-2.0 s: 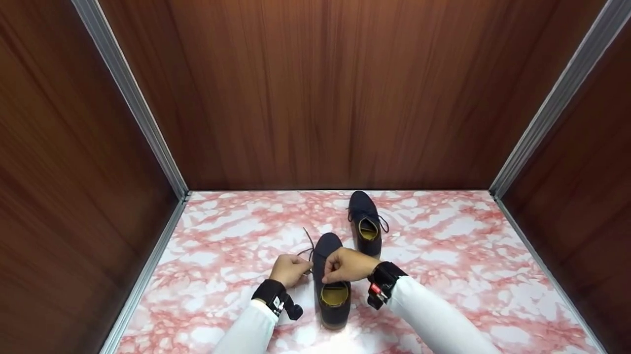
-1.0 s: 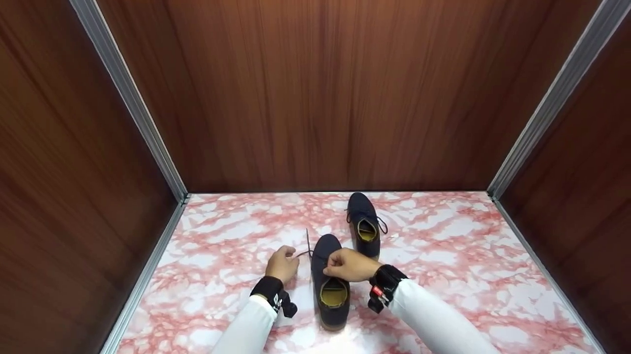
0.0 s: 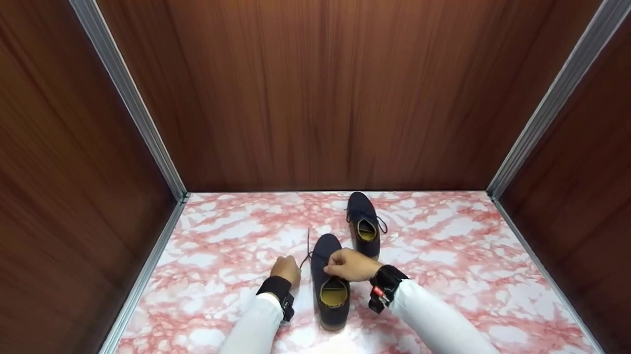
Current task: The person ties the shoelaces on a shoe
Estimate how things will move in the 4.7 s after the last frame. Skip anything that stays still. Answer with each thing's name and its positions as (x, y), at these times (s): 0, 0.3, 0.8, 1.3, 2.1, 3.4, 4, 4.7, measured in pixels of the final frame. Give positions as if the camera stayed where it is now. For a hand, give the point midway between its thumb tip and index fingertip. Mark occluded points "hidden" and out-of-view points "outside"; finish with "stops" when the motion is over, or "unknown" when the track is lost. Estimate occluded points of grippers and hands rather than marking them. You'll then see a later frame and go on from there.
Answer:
dark shoelace: (312, 255) (311, 255) (311, 254) (311, 253) (313, 258) (330, 260) (331, 261) (327, 265)
left hand: (301, 264) (301, 265) (301, 266) (293, 263) (305, 262) (347, 274) (341, 278) (321, 267)
right hand: (335, 269) (335, 269) (335, 267) (336, 265) (339, 261) (344, 258) stops

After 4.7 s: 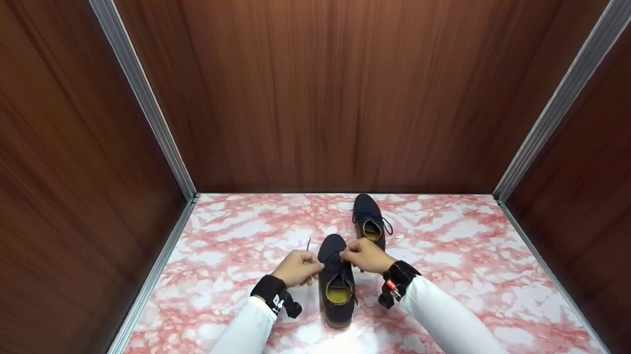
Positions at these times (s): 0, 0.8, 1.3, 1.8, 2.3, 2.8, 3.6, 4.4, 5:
right hand: (350, 256) (348, 253) (353, 268) (353, 273) (356, 269) (353, 268) (357, 265) (348, 264) (347, 262)

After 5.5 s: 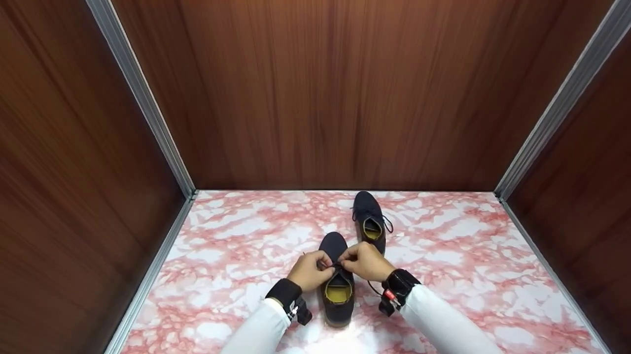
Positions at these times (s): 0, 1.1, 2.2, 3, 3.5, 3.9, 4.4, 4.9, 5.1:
left hand: (337, 265) (335, 267) (339, 264) (340, 265) (339, 266) (338, 265) (335, 261) (326, 257) (323, 257)
right hand: (345, 260) (345, 261) (346, 262) (351, 260) (347, 285) (345, 292) (352, 270) (358, 256) (362, 254)

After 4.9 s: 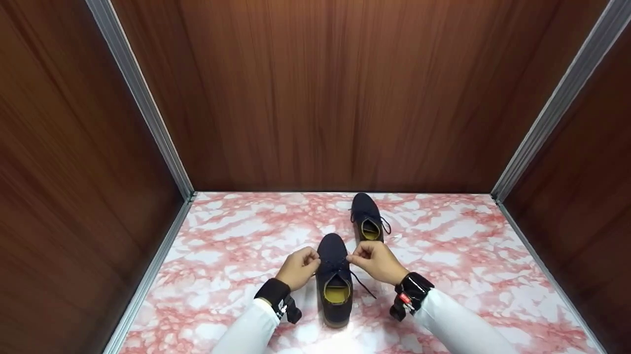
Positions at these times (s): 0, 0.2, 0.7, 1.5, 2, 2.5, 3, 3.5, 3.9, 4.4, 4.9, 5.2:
left hand: (324, 258) (322, 258) (311, 263) (322, 264) (315, 264) (310, 262) (306, 265) (304, 266) (305, 272) (310, 275) stops
right hand: (356, 257) (360, 255) (368, 258) (361, 262) (365, 260) (369, 258) (373, 258) (377, 259) (377, 261) (373, 262) stops

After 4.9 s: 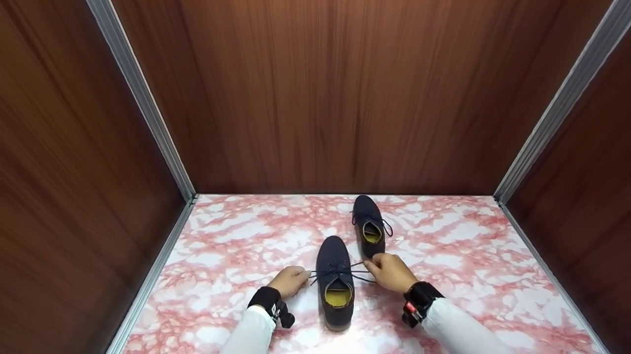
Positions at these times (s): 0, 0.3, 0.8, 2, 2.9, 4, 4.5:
navy shoe with yellow lining: (335, 283) (335, 283) (336, 283) (335, 278) (325, 237) (323, 229) (323, 230)
dark shoelace: (336, 272) (335, 268) (335, 272) (330, 247) stops
left hand: (311, 275) (312, 274) (317, 274) (330, 285) (322, 244) (319, 228) (317, 228)
right hand: (375, 264) (375, 260) (371, 261) (354, 280) (340, 242) (339, 227) (338, 226)

